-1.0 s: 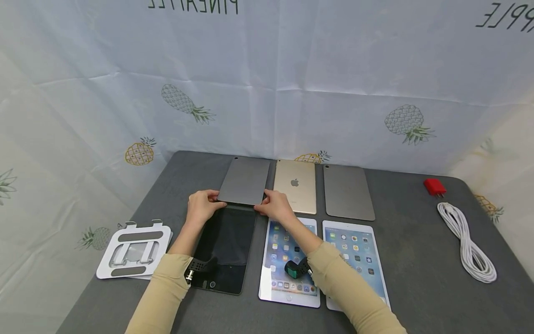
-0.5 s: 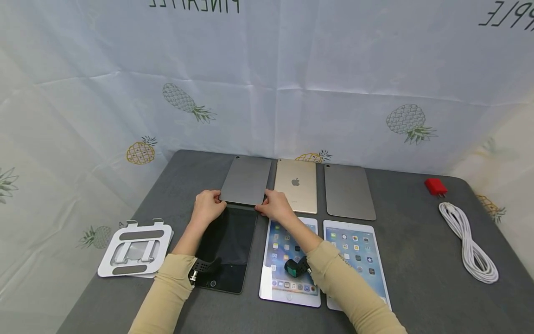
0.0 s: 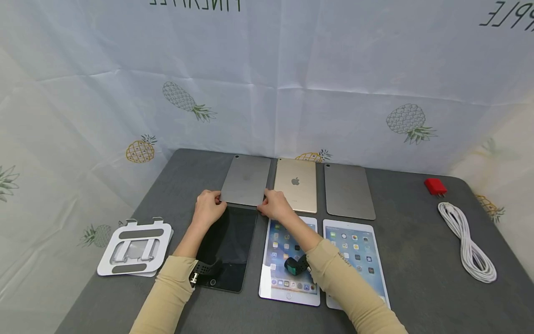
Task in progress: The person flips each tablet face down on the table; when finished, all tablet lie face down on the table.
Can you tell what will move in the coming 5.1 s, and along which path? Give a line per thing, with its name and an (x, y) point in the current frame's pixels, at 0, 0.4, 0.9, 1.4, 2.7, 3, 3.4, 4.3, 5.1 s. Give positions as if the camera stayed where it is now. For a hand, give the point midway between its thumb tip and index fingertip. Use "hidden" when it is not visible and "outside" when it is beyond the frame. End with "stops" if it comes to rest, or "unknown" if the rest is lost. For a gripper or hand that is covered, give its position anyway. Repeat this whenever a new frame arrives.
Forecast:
gray tablet with black front: (224, 247) (224, 247) (224, 247) (224, 247) (221, 248) (220, 247) (223, 241) (248, 241) (256, 244)
left hand: (220, 199) (221, 201) (217, 217) (209, 231) (203, 240) (201, 236) (212, 224) (246, 236) (248, 241)
right hand: (260, 200) (261, 198) (260, 214) (254, 237) (252, 241) (250, 243) (242, 241) (247, 231) (261, 236)

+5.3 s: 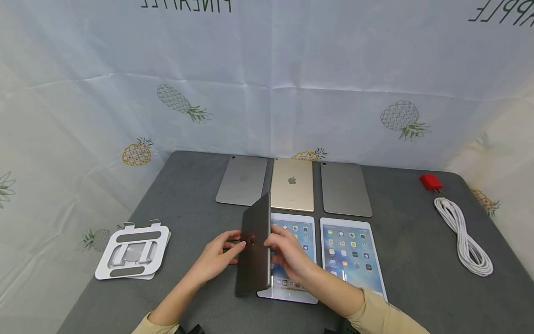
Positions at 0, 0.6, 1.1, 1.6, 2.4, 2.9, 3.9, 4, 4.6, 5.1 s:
gray tablet with black front: (255, 245) (251, 245) (241, 247) (230, 247) (226, 246) stops
left hand: (242, 241) (230, 235) (221, 234) (210, 232) (207, 236) (206, 238) stops
right hand: (260, 237) (262, 240) (255, 243) (252, 249) (249, 261) (247, 259) stops

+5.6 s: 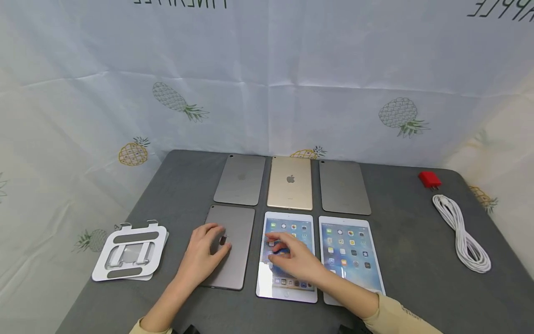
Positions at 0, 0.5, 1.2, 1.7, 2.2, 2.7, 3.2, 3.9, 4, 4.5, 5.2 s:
gold tablet with white front: (287, 255) (287, 255) (288, 256) (288, 255) (286, 252) (283, 248) (304, 247) (314, 253) (316, 254) (318, 257) (302, 258)
left hand: (223, 239) (255, 244) (258, 242) (257, 241) (266, 242) (276, 237) (303, 252) (304, 269) (304, 270) (299, 268) (275, 253)
right hand: (266, 249) (304, 244) (313, 250) (313, 251) (308, 252) (295, 249) (303, 242) (321, 246) (325, 246) (330, 250) (317, 252)

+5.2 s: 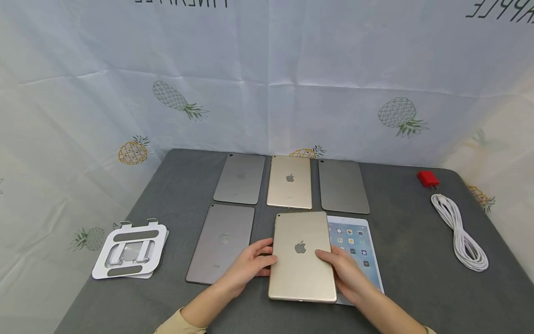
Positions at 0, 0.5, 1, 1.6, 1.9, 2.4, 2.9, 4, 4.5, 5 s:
gold tablet with white front: (301, 256) (290, 253) stops
left hand: (275, 251) (265, 248) (264, 248) (263, 252) (265, 259) (267, 276) (266, 280) (267, 282) (279, 276) (307, 275)
right hand: (316, 251) (307, 255) (306, 262) (313, 275) (311, 275) (310, 276) (310, 278) (308, 278) (313, 266) (346, 254)

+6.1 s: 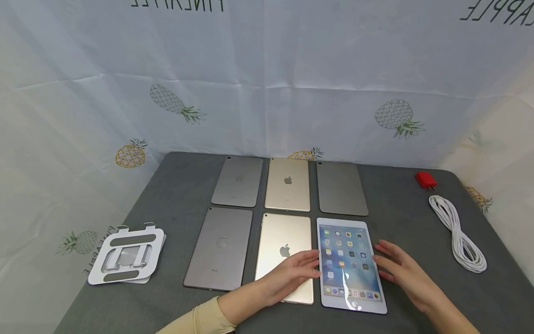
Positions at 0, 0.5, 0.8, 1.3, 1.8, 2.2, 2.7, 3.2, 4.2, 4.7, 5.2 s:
gold tablet with white front: (350, 263) (352, 266) (354, 265) (365, 262) (349, 257) (331, 256) (326, 259) (330, 261) (350, 260) stops
left hand: (320, 266) (323, 269) (325, 271) (335, 275) (341, 248) (331, 241) (320, 248) (315, 253) (330, 260) (331, 263) (331, 265)
right hand: (378, 251) (381, 255) (376, 252) (380, 240) (349, 236) (331, 248) (334, 254) (352, 253) (373, 259) stops

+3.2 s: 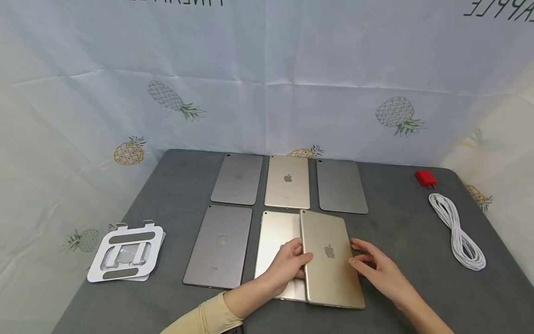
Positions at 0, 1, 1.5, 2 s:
gold tablet with white front: (330, 259) (350, 258) stops
left hand: (315, 251) (330, 258) (331, 262) (331, 263)
right hand: (352, 251) (373, 257) stops

